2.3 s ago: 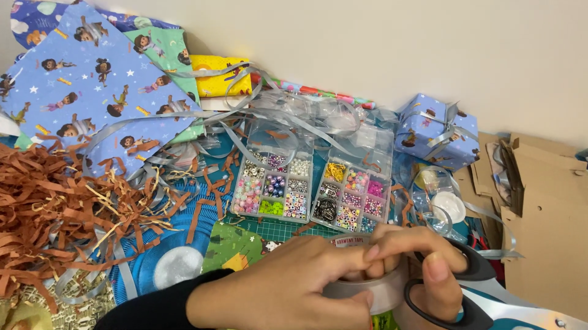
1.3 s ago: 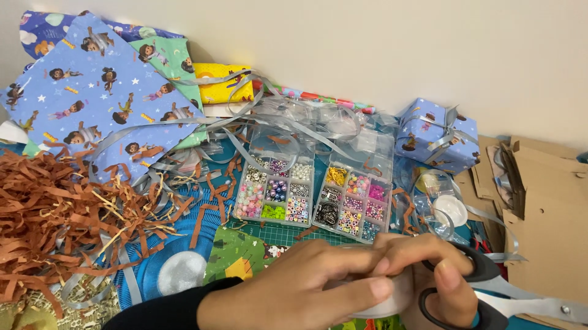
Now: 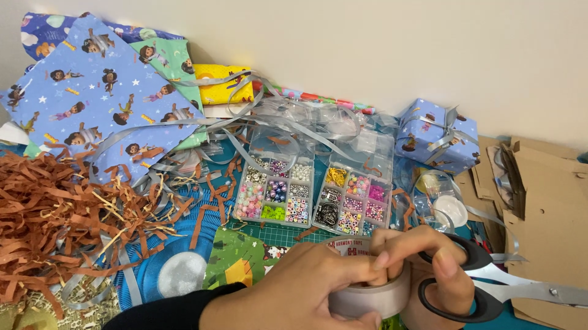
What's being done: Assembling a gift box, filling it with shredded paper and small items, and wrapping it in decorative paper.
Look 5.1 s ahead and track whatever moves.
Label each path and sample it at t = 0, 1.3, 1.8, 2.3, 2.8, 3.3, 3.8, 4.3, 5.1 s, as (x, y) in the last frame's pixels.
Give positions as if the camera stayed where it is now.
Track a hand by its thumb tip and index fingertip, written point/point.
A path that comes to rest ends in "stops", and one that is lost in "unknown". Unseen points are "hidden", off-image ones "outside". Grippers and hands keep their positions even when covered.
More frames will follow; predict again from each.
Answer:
roll of clear tape: (366, 278) (324, 186) (328, 191) (301, 210) (293, 214) (292, 220) (297, 220) (298, 228) (293, 240)
black-handled scissors: (505, 286) (460, 256) (461, 261) (426, 249) (377, 255) (372, 261) (373, 261) (389, 265) (377, 270)
left hand: (376, 319)/(376, 295) (349, 235)/(365, 193) (348, 241)/(361, 195) (321, 252)/(317, 236) (313, 249)/(300, 236) (314, 261)/(294, 249) (307, 268)/(304, 240) (298, 281)/(286, 260) (295, 287)/(297, 261)
right hand: (441, 255)/(388, 262) (380, 193)/(376, 201) (389, 189)/(387, 200) (358, 215)/(347, 222) (335, 213)/(338, 226) (331, 221)/(337, 228) (336, 221)/(340, 233) (339, 241)/(339, 250) (327, 246)/(332, 252)

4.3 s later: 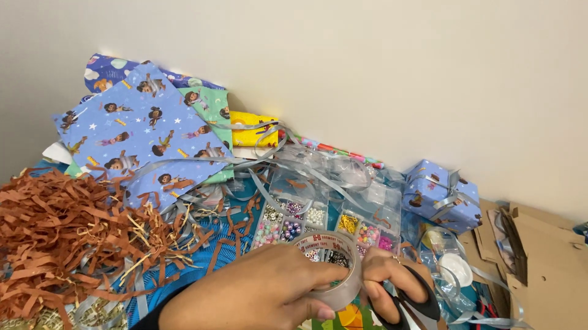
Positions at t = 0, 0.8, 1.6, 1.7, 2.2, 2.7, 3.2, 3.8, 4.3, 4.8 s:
roll of clear tape: (327, 268) (319, 279) (333, 296) (328, 298) (334, 304) (337, 301) (343, 269) (327, 263) (318, 272) (325, 279)
black-handled scissors: (412, 310) (399, 315) (429, 323) (422, 322) (403, 321) (472, 303) (435, 313) (463, 276) (421, 286) (414, 279)
left hand: (325, 319)/(315, 297) (320, 326)/(322, 300) outside/(341, 265) outside/(349, 257) (359, 323)/(351, 302) (371, 293)/(361, 291) (359, 255)/(350, 257) (352, 245)/(349, 241) (346, 248)/(343, 242) (349, 256)/(344, 257)
right hand: (367, 282)/(363, 293) (354, 287)/(355, 294) (381, 295)/(377, 315) (375, 299)/(372, 308) (358, 306)/(363, 311) (417, 270)/(393, 287) (367, 298)/(348, 281) (383, 262)/(369, 220) (399, 299)/(424, 270) (411, 301)/(418, 261)

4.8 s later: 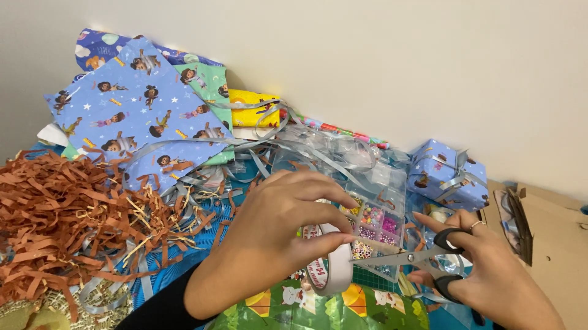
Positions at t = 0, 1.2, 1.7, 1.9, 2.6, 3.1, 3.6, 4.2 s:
roll of clear tape: (328, 258) (324, 255) (314, 226) (314, 211) (287, 198) (290, 191) stops
black-handled scissors: (418, 258) (384, 249) (378, 237) (381, 232) (394, 217) (398, 215) stops
left hand: (352, 235)/(347, 236) (353, 238)/(348, 240) (351, 215)/(345, 213) (347, 198)/(346, 201) (327, 170)/(308, 183) (343, 320)/(349, 200) (361, 329)/(359, 243) outside/(360, 257)
right hand: (413, 280)/(422, 241) (420, 269)/(438, 263) (397, 253)/(435, 254) (416, 251)/(417, 243) (416, 209)/(413, 218) (480, 235)/(436, 228) (359, 293)/(359, 294) (364, 307)/(353, 312)

